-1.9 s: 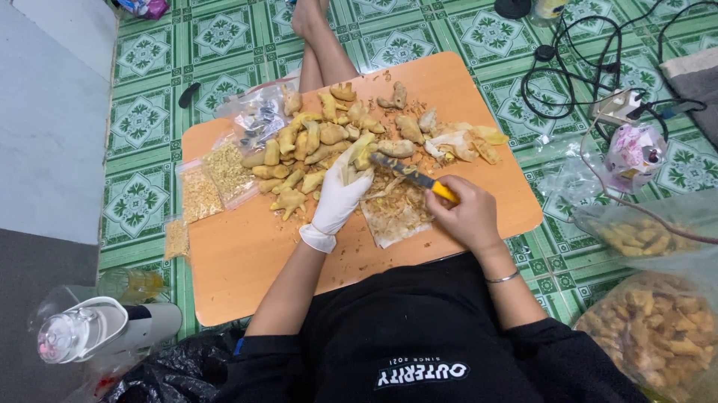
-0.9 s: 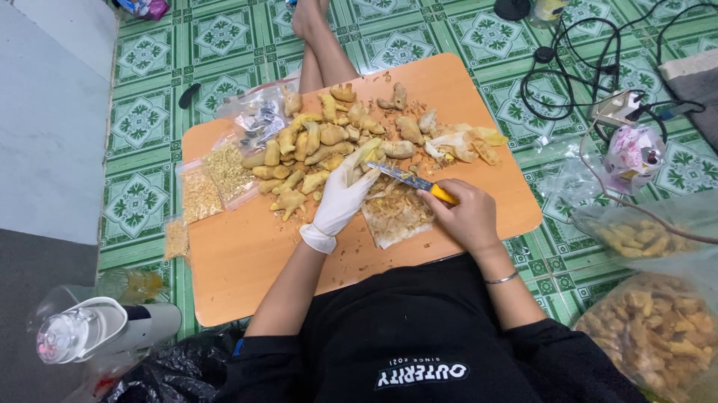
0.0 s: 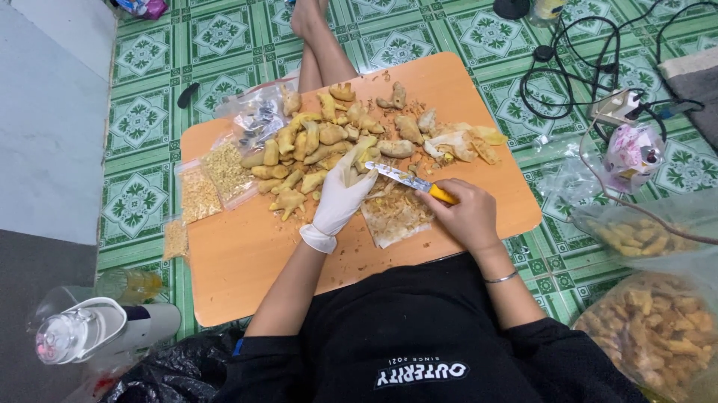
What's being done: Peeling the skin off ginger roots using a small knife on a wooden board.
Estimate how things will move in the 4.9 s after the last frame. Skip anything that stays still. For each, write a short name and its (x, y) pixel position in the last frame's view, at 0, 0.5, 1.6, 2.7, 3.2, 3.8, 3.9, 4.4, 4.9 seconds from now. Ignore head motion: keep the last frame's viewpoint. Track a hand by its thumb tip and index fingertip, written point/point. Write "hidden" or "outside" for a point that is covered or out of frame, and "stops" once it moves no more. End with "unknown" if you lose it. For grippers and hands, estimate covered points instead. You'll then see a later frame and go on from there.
small knife with yellow handle: (413, 182) (412, 182) (415, 181) (415, 182) (422, 169) (417, 180) (416, 180) (424, 169) (419, 175)
left hand: (382, 174)/(368, 144) (390, 177)/(382, 143) (387, 176)/(378, 153) (388, 179)/(376, 156) (386, 172)/(376, 144) (384, 175)/(376, 153) (388, 173)/(379, 149) (377, 168)/(367, 139) (384, 175)/(371, 144)
right hand: (422, 197)/(435, 193) (421, 197)/(435, 192) (424, 195)/(436, 191) (424, 196)/(435, 194) (432, 186)/(441, 192) (426, 193)/(437, 193) (425, 194)/(436, 193) (434, 183)/(444, 182) (429, 191)/(440, 189)

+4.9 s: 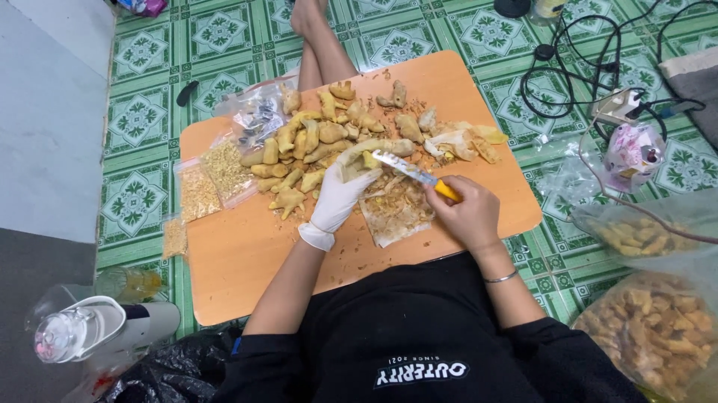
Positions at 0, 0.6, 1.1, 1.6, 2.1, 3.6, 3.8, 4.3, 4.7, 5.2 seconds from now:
left hand: (384, 175)/(371, 143) (376, 169)/(364, 139) (389, 180)/(375, 144) (384, 177)/(372, 146) (384, 182)/(374, 150) (384, 178)/(378, 153) stops

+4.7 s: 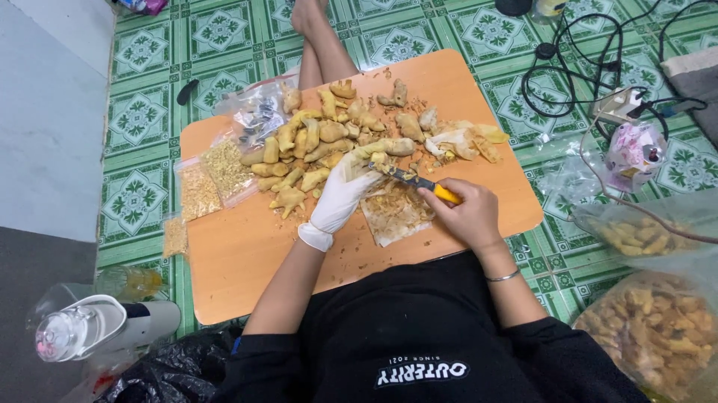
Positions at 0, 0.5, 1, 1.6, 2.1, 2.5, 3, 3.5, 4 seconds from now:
small knife with yellow handle: (416, 181) (413, 183) (413, 183) (414, 184) (415, 181) (430, 162) (425, 167) (423, 173) (414, 182)
right hand: (425, 195)/(437, 195) (423, 196)/(435, 195) (423, 195)/(436, 196) (423, 196)/(435, 196) (424, 194)/(435, 196) (437, 178)/(442, 182) (435, 183)/(441, 185) (432, 189)/(438, 190) (425, 195)/(436, 196)

